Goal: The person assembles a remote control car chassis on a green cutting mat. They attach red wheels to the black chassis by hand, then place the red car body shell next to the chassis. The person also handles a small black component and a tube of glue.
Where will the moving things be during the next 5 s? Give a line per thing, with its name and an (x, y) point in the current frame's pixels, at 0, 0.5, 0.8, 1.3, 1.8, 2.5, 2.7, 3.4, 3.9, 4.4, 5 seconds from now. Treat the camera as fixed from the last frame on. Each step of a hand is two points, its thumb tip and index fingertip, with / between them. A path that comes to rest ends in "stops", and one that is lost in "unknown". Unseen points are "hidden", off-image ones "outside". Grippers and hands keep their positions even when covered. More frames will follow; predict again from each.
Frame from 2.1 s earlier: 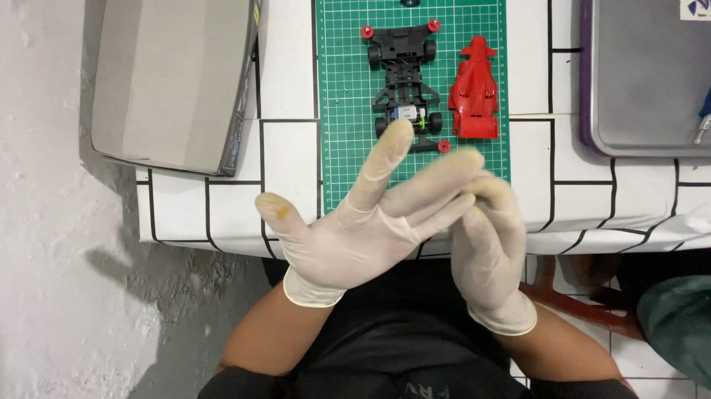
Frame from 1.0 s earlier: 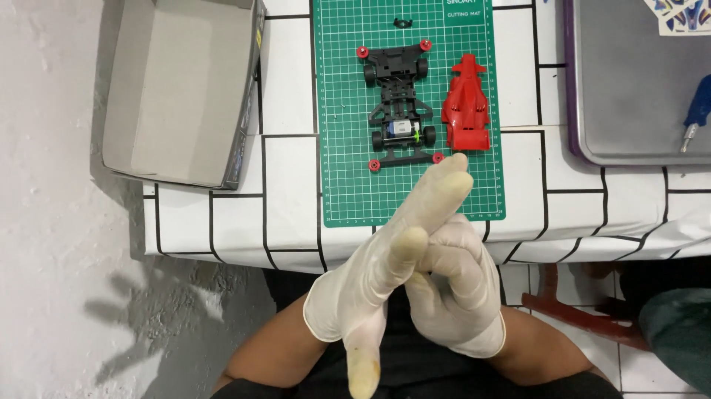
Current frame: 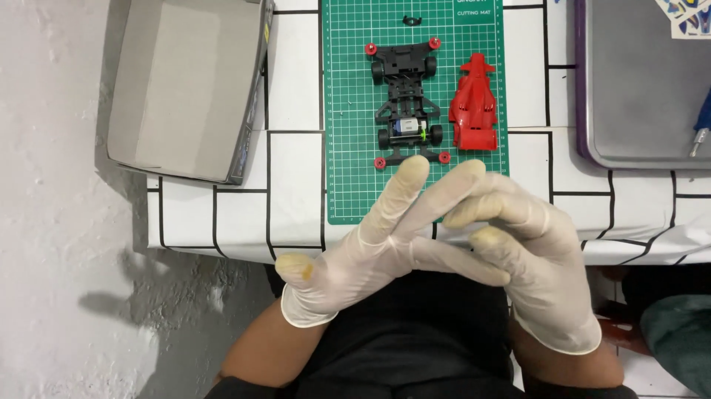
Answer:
tiny silver screw: hidden hidden hidden hidden hidden hidden hidden hidden (380, 74) (388, 85) (400, 83)
left hand: (297, 280)/(428, 173) (343, 351)/(433, 191) (358, 360)/(437, 197) (334, 330)/(406, 180) (305, 175)/(291, 206) outside/(313, 19) (351, 43)/(337, 60) (335, 95)/(340, 106) (373, 67)/(375, 80) (383, 75)/(387, 87) (380, 73)/(387, 65)
right hand: (478, 232)/(454, 222) (400, 239)/(422, 238) (423, 230)/(432, 241) (406, 261)/(413, 252) (675, 187)/(557, 83) outside/(576, 19) outside/(512, 34) (453, 18)/(446, 38) (397, 71)/(404, 58) (388, 79)/(394, 77) (401, 75)/(408, 76)

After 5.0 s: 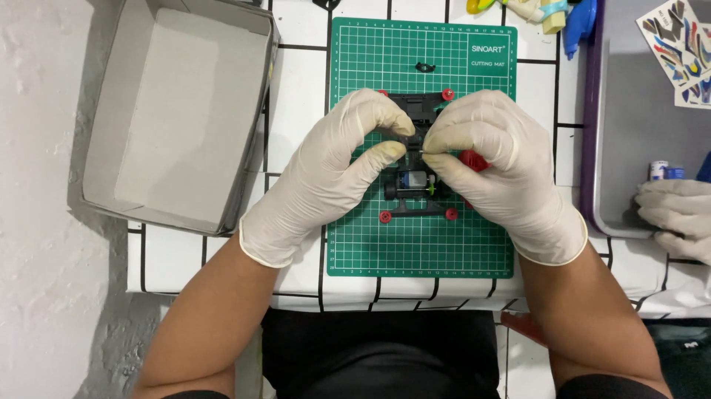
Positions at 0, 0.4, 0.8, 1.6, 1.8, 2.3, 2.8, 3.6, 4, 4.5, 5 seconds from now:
tiny silver screw: (421, 152) (466, 202) (450, 214) (445, 212) (445, 212) hidden hidden hidden hidden (445, 213) (443, 212)
left hand: (405, 149)/(410, 134) (441, 219)/(450, 176) (431, 210)/(439, 183) (428, 207)/(428, 183) (425, 203)/(427, 184) (429, 213)/(429, 181) (427, 211)/(429, 185) (427, 212)/(430, 184) (424, 209)/(433, 183) (424, 210)/(430, 185) (428, 216)/(439, 183)
right hand: (422, 142)/(431, 148) (470, 190)/(473, 199) (453, 208)/(457, 210) (449, 204)/(453, 206) (452, 206)/(454, 209) (452, 208)/(452, 210) (445, 207)/(454, 209) (448, 210)/(457, 207) (451, 209)/(459, 208) (450, 219)/(466, 208) (450, 206)/(454, 208)

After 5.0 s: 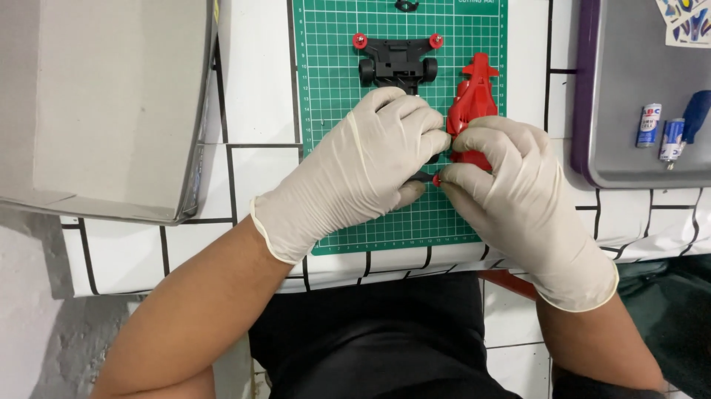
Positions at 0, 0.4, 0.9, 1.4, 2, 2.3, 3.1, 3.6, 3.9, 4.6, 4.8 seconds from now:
black toy car chassis: (398, 109) (399, 108) (398, 88) stops
tiny silver screw: (439, 180) (440, 171) (442, 161) stops
tiny silver screw: (321, 122) (321, 122) hidden hidden hidden hidden (401, 80) (396, 86) (400, 93) (404, 108) (386, 131)
left hand: (422, 185)/(435, 147) (424, 184)/(433, 147) (424, 156)/(437, 129) (372, 61)/(376, 47) (279, 27)/(291, 11) (280, 30)/(290, 7) (388, 91)/(386, 79) (383, 84)/(382, 84) (394, 97)/(398, 87) (369, 179)/(353, 126) (369, 191)/(354, 140)
right hand: (446, 171)/(450, 174) (446, 172)/(453, 173) (475, 154)/(480, 160) (488, 152)/(489, 162) (339, 120)/(351, 129) (321, 118)/(328, 101) (400, 81)/(402, 82) (401, 90)/(402, 86) (404, 99)/(401, 99) (399, 108)/(410, 109) (381, 133)/(391, 135)

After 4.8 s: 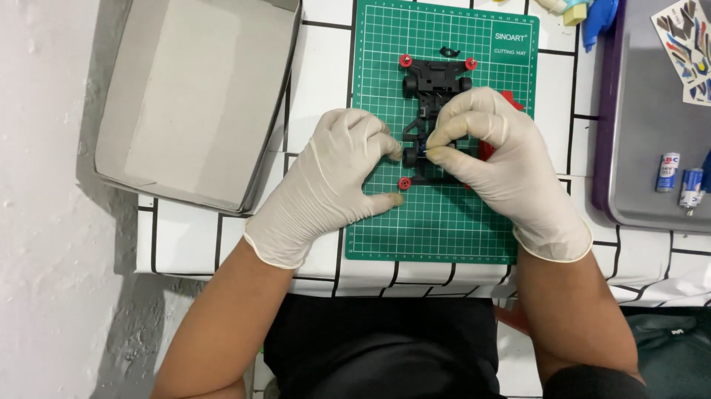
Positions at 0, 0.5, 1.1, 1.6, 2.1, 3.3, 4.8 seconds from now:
tiny silver screw: (424, 152) (408, 188) (418, 177) (419, 176) (419, 178) (417, 178) (414, 177)
left hand: (405, 203)/(395, 157) (402, 188)/(400, 172) (414, 176)/(412, 168) stops
right hand: (424, 150)/(434, 151) (410, 180)/(413, 188) (423, 176)/(424, 172) (425, 173)/(425, 170) (424, 176)/(423, 173) (420, 173)/(423, 174) (418, 173)/(421, 179)

